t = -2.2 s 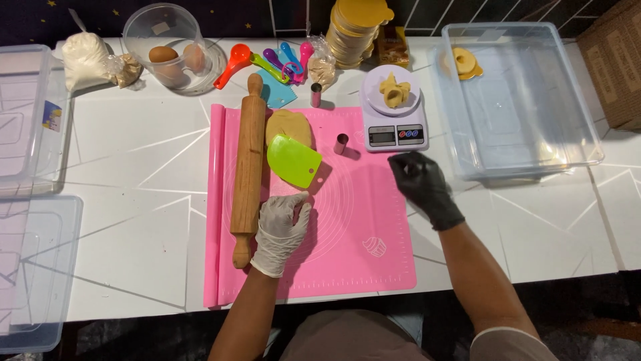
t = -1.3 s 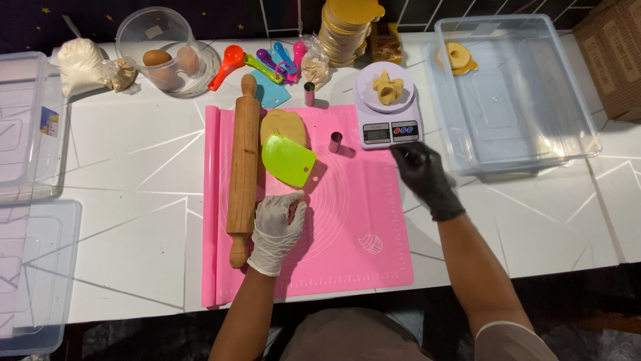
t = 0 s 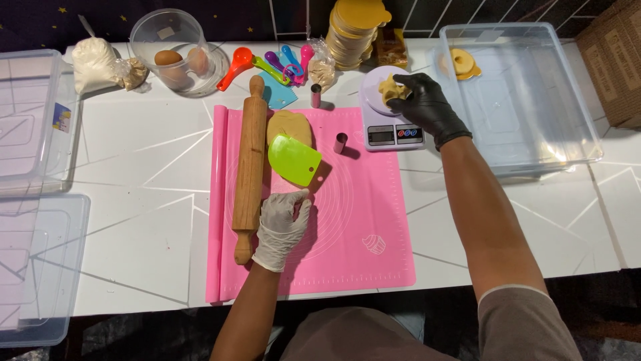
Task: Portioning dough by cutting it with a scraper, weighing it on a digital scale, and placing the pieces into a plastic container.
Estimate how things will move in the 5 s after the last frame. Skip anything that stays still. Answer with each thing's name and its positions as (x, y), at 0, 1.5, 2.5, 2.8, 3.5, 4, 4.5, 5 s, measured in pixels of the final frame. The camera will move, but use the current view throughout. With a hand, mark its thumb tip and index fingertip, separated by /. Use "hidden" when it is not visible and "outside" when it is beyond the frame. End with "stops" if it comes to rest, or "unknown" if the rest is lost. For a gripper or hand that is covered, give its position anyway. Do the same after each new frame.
green plastic dough scraper: (293, 160) (290, 160) (371, 177) (366, 178) (378, 182) (367, 181) (381, 180) (327, 158)
irregular portion of yellow dough: (394, 89) (357, 188) stops
right hand: (389, 104)/(394, 80) (305, 167)/(306, 152) (393, 196)/(384, 180) (387, 200)/(381, 186) (395, 199)/(391, 180) (386, 201)/(379, 189) (394, 197)/(393, 202) (346, 173)/(339, 158)

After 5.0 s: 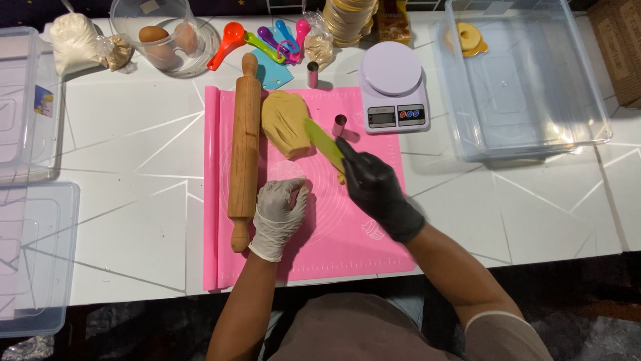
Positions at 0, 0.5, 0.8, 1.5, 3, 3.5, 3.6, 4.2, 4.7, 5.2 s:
green plastic dough scraper: (324, 144) (286, 125) (287, 136) stops
irregular portion of yellow dough: (342, 178) (342, 178) (342, 178) (342, 178) (400, 70) stops
small dough offcut: hidden (373, 169) (373, 169) (370, 164) (295, 166) stops
right hand: (345, 160)/(337, 144) (302, 145)/(287, 123) (370, 159)/(360, 145) (370, 165)/(367, 158) (413, 80)/(415, 70) (396, 163)/(397, 163) (395, 163)/(396, 162) (393, 165)/(394, 163) (394, 164)/(394, 164) (397, 153)/(397, 150)

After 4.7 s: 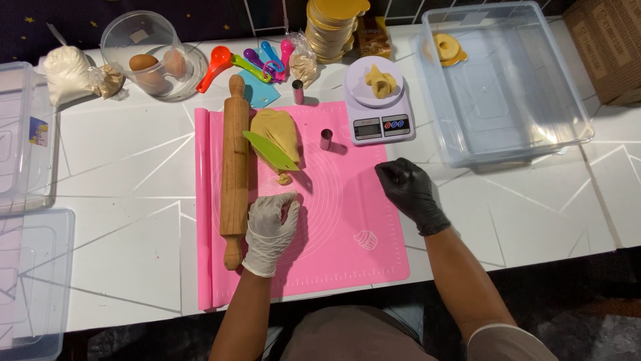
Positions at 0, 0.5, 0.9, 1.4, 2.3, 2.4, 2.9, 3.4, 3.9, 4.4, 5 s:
irregular portion of yellow dough: (381, 82) (381, 82) (377, 83) (383, 70) (374, 86) (377, 87) (376, 87) (370, 128) (365, 170) stops
right hand: (380, 173)/(380, 172) (382, 161)/(382, 159) (384, 89)/(381, 76) (394, 66)/(392, 60) (389, 86)/(380, 76) (395, 87)/(384, 76) (389, 95)/(385, 79) (374, 123)/(372, 117) (393, 151)/(385, 128) stops

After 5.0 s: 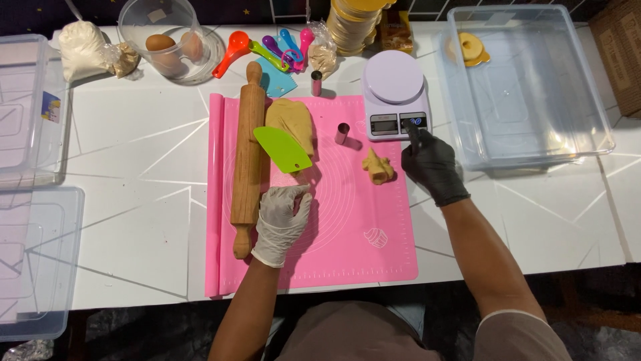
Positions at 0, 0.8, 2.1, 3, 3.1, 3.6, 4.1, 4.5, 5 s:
irregular portion of yellow dough: (378, 166) (376, 165) (393, 75) (395, 75) (395, 75) (391, 75) (390, 159) (350, 210) (341, 208)
left hand: (308, 195)/(307, 189) (308, 196)/(308, 187) (308, 195)/(307, 187) (308, 194)/(308, 187) (309, 194)/(308, 187) (309, 193)/(307, 186) (311, 193)/(311, 186) (320, 205)/(317, 189) (326, 204)/(327, 198)
right hand: (411, 151)/(405, 122) (379, 173)/(375, 159) (402, 86)/(402, 72) (398, 143)/(394, 141) (410, 116)/(406, 114) (397, 75)/(397, 63) (398, 157)/(396, 148) (358, 214)/(354, 203) (347, 218)/(339, 198)

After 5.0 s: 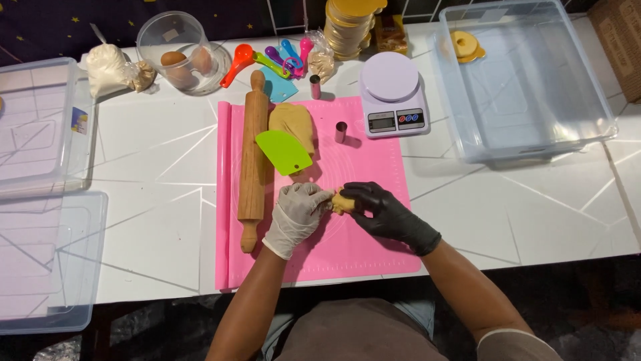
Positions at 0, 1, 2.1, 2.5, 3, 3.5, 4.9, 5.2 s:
irregular portion of yellow dough: (343, 203) (343, 201) (349, 193) (366, 180) (394, 74) (395, 76) (388, 76) (389, 75)
left hand: (330, 201)/(330, 195) (318, 195)/(324, 186) (292, 181)/(293, 181) (289, 188)/(290, 184) (289, 187)/(294, 181) (306, 190)/(305, 189) (309, 195)/(308, 196) (309, 195)/(308, 197)
right hand: (348, 212)/(340, 193) (340, 206)/(337, 193) (356, 199)/(354, 186) (368, 188)/(368, 173) (393, 77)/(398, 67) (402, 161)/(402, 160) (399, 73)/(393, 64) (400, 74)/(394, 61)

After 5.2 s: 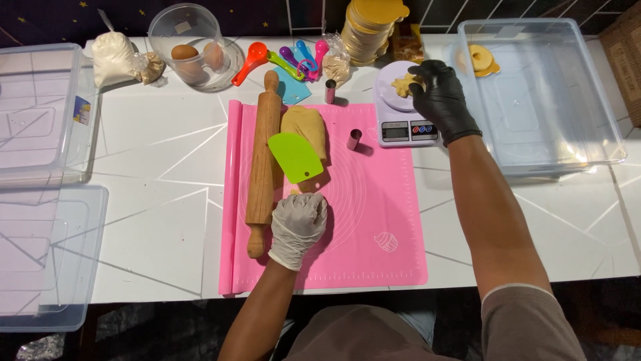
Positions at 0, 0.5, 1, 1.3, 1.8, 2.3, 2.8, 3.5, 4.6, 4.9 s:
irregular portion of yellow dough: (405, 85) (405, 87) (408, 133) (358, 214) (353, 212) (356, 210) (371, 204) (369, 203) (361, 206) (367, 213)
left hand: (318, 202)/(317, 204) (318, 204)/(316, 215) (327, 203)/(326, 197) (341, 213)/(345, 197) (341, 210)/(344, 208) (337, 209)/(341, 206) (305, 194)/(307, 202) (334, 204)/(336, 190) (369, 211)/(368, 199) (372, 212)/(371, 203)
right hand: (415, 85)/(410, 71) (412, 88)/(410, 75) (410, 134)/(411, 125) (361, 209)/(354, 199) (356, 218)/(349, 197) (348, 223)/(345, 203) (364, 209)/(361, 201) (366, 209)/(371, 189) (357, 223)/(361, 194) (360, 218)/(360, 202)

